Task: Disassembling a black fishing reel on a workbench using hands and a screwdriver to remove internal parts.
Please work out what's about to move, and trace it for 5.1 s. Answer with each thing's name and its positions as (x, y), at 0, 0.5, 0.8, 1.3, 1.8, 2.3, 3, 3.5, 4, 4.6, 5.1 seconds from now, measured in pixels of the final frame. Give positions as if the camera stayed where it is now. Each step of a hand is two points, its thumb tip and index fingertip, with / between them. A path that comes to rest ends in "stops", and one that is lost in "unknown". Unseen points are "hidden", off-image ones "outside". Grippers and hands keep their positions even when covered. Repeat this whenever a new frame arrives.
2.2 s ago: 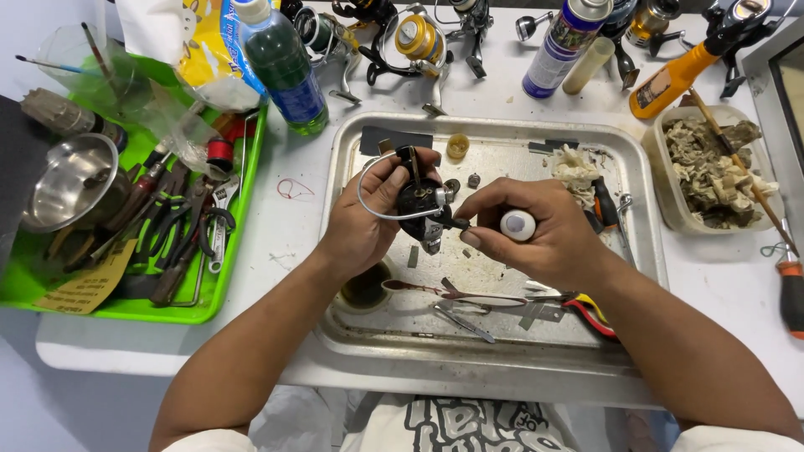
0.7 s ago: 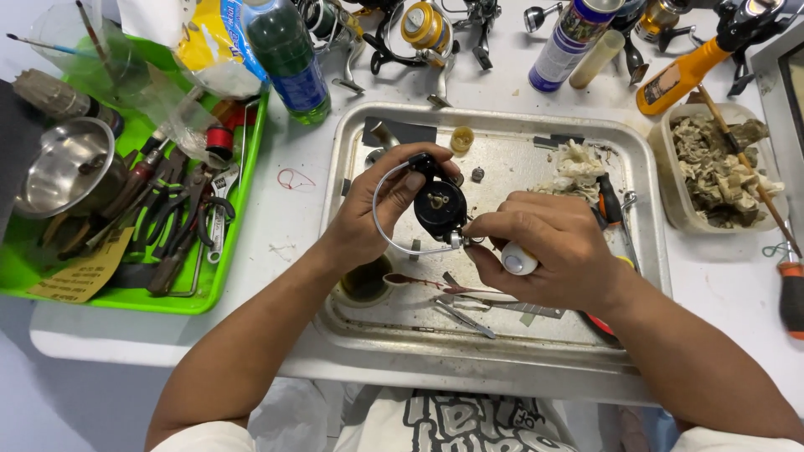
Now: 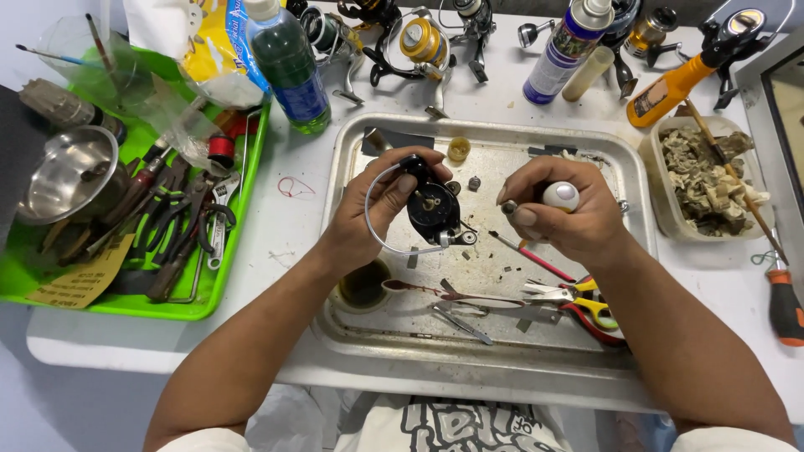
black fishing reel body: (432, 208) (431, 208) (432, 220) (434, 228) (434, 241) (435, 247) (437, 248) (429, 212) (429, 209) (443, 221) (441, 216)
yellow and white screwdriver: (558, 198) (558, 207) (546, 204) (530, 206) (553, 202) (549, 205) (540, 227) (538, 186) (555, 192) (520, 262) (514, 263)
curved silver bail wire: (368, 220) (367, 219) (364, 234) (364, 238) (356, 251) (360, 255) (361, 254) (358, 218) (364, 212) (381, 225) (378, 223)
small metal line roller: (509, 207) (516, 226) (499, 215) (482, 196) (498, 200) (496, 203) (489, 213) (495, 171) (487, 199) stops
left hand: (409, 177)/(439, 153) (407, 176)/(436, 151) (410, 187)/(442, 167) (413, 191)/(450, 171) (411, 204)/(449, 186) (417, 206)/(456, 193) (419, 213)/(457, 194) (408, 174)/(438, 152) (408, 169)/(438, 153) (427, 185)/(455, 167) (422, 179)/(449, 163)
right hand: (516, 215)/(509, 199) (521, 230)/(510, 220) (507, 222)/(498, 206) (485, 205)/(486, 188) (504, 209)/(503, 190) (501, 210)/(502, 189) (478, 217)/(479, 200) (491, 171)/(490, 157) (503, 193)/(504, 175) (465, 241)/(461, 236) (461, 234)/(460, 233)

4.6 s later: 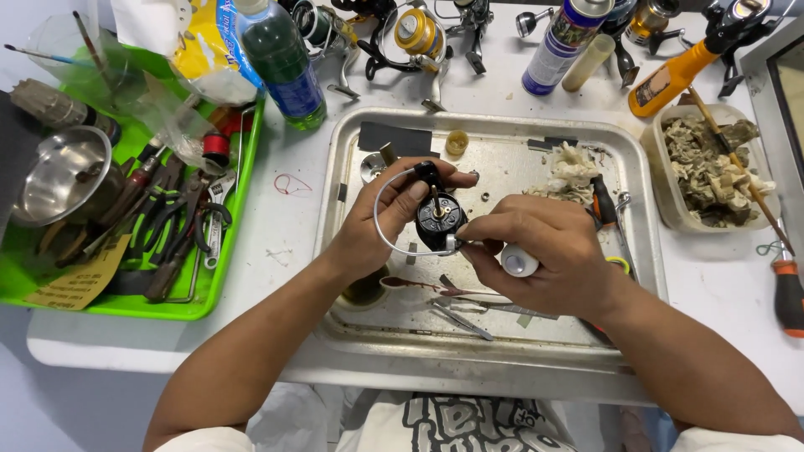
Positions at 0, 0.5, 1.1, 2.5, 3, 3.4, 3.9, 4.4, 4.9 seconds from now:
black fishing reel body: (440, 218) (438, 213) (446, 227) (457, 257) (455, 252) (449, 233) (447, 228) (437, 227) (429, 232)
yellow and white screwdriver: (519, 260) (513, 261) (541, 235) (545, 256) (539, 249) (537, 233) (541, 223) (540, 232) (563, 184)
curved silver bail wire: (377, 223) (374, 221) (397, 215) (428, 221) (421, 221) (402, 218) (403, 212) (395, 201) (378, 188)
left hand: (423, 182)/(452, 163) (418, 176)/(446, 159) (424, 191)/(460, 164) (407, 202)/(491, 215) (409, 209)/(481, 199) (416, 231)/(459, 170) (419, 219)/(456, 170) (397, 196)/(452, 168) (348, 165)/(465, 183)
right hand: (463, 239)/(458, 235) (458, 232)/(457, 231) (487, 217)/(491, 210) (488, 222)/(486, 231) (475, 228)/(494, 228) (483, 228)/(490, 220) (489, 213)/(495, 207) (498, 197)/(501, 206) (518, 186)/(520, 180)

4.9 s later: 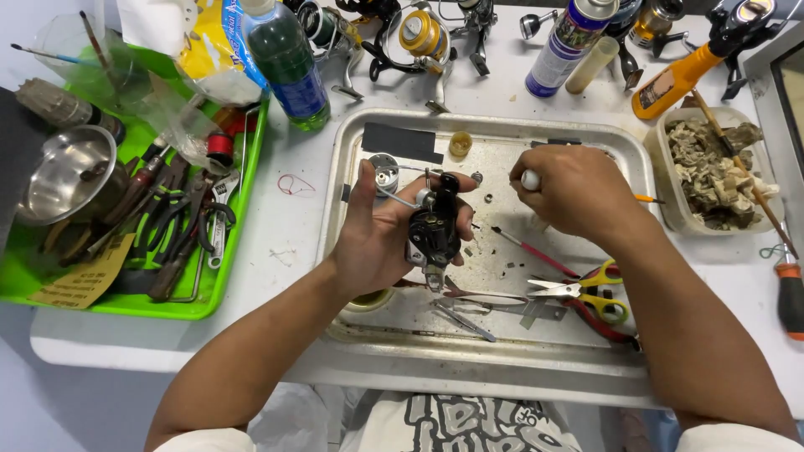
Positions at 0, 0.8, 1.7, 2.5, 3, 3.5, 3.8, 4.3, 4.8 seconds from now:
black fishing reel body: (435, 234) (436, 254) (439, 244) (449, 274) (453, 270) (450, 271) (454, 283) (427, 236) (425, 242)
yellow and white screwdriver: (568, 186) (566, 184) (541, 165) (534, 288) (584, 200) (582, 226) (598, 220) (562, 147) (555, 182)
curved silver bail wire: (384, 190) (385, 195) (389, 185) (445, 238) (482, 192) (480, 204) (490, 171) (511, 126) (494, 150)
left hand: (355, 166)/(471, 184) (363, 171)/(491, 211) (361, 173)/(479, 202) (431, 223)/(492, 241) (484, 286)/(494, 269) (482, 289)/(492, 274) (491, 304)/(497, 287) (414, 179)/(453, 214) (404, 171)/(458, 207)
right hand: (523, 188)/(525, 182) (518, 184)/(527, 180) (509, 165)/(522, 157) (468, 275)/(478, 256) (528, 207)/(540, 211) (525, 215)/(553, 241) (548, 198)/(559, 233) (534, 133)/(543, 139) (513, 192)/(516, 161)

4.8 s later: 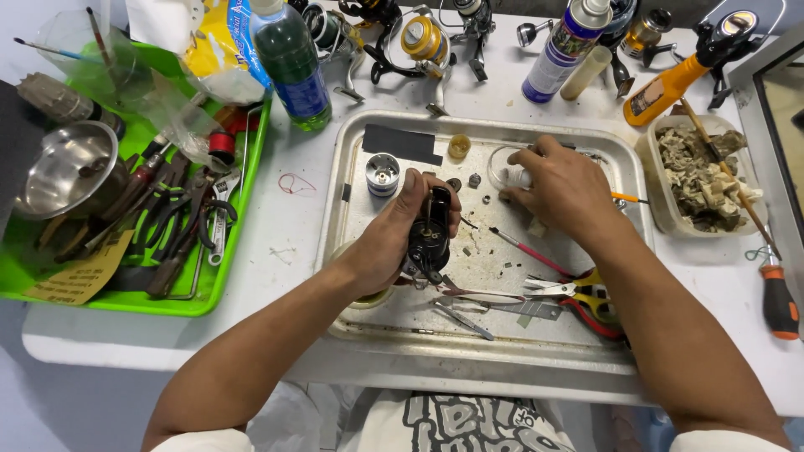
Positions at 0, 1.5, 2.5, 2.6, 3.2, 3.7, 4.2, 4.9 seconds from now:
black fishing reel body: (430, 239) (448, 215) (430, 202) (426, 199) (417, 189) (389, 162) (385, 159) (380, 155)
yellow and white screwdriver: (553, 185) (538, 253) (578, 231) (598, 226) (570, 195) (534, 188) (528, 188) (509, 200)
left hand: (410, 169)/(462, 205) (477, 249)/(460, 162) (471, 236)/(425, 144) (465, 229)/(418, 138) (456, 213)/(413, 131) (427, 174)/(374, 106) (425, 171)/(366, 104) (421, 168)/(352, 102)
right hand: (511, 194)/(514, 164) (485, 247)/(490, 222) (544, 199)/(535, 188) (566, 194)/(551, 184) (599, 165)/(574, 166) (545, 192)/(543, 175) (537, 191)/(538, 177) (510, 211)/(503, 194)

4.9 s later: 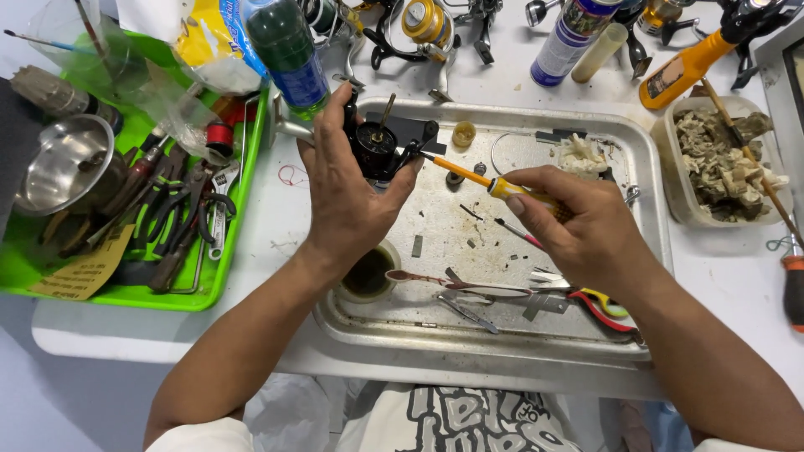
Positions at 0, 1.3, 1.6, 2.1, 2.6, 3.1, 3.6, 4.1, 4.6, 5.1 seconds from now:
yellow and white screwdriver: (511, 192) (511, 196) (506, 192) (517, 178) (530, 179) (511, 176) (520, 180) (517, 183) (521, 183) (525, 183)
right hand: (512, 204)/(505, 185) (515, 219)/(514, 156) (526, 184)/(493, 215) (523, 207)/(531, 143) (564, 187)/(564, 154) (534, 198)/(526, 177) (549, 200)/(570, 136) (563, 187)/(557, 151) (551, 208)/(588, 147) (605, 189)/(579, 144)

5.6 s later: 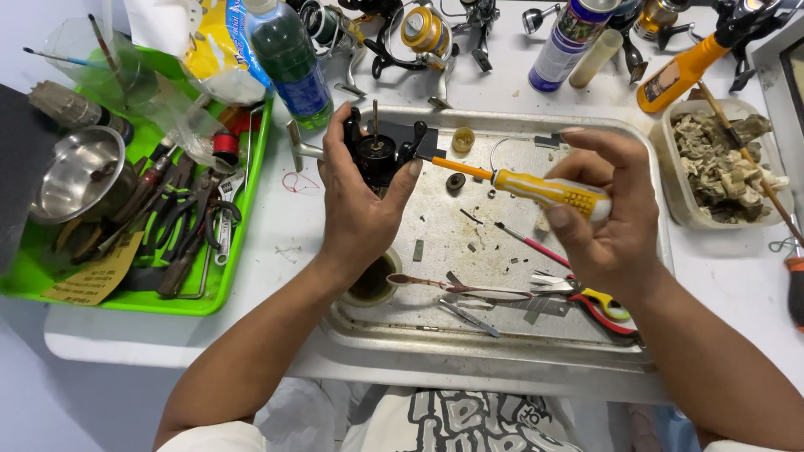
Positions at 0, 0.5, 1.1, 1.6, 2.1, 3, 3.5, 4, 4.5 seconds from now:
black fishing reel body: (376, 157) (375, 158) (377, 156) (358, 143) (408, 178) (435, 206) (446, 217) stops
yellow and white screwdriver: (520, 185) (525, 177) (529, 173) (553, 136) (544, 153) (518, 219) (525, 220) (517, 236) (525, 219)
left hand: (413, 162)/(348, 108) (413, 164)/(346, 109) (413, 166)/(346, 109) (386, 149)/(342, 91) (416, 211)/(417, 124) (468, 242)/(444, 155) (477, 253)/(462, 169) stops
right hand: (553, 207)/(573, 140) (545, 195)/(590, 128) (557, 192)/(578, 150) (594, 139)/(576, 120) (542, 186)/(540, 170) (490, 233)/(495, 205) (493, 237)/(497, 239) (492, 249)/(494, 233) (490, 238)/(497, 240)

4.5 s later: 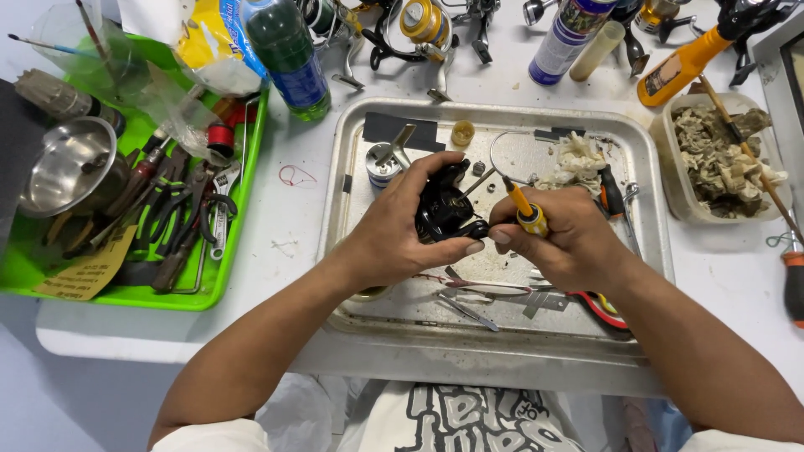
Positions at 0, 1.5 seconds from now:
yellow and white screwdriver: (528, 213) (514, 202)

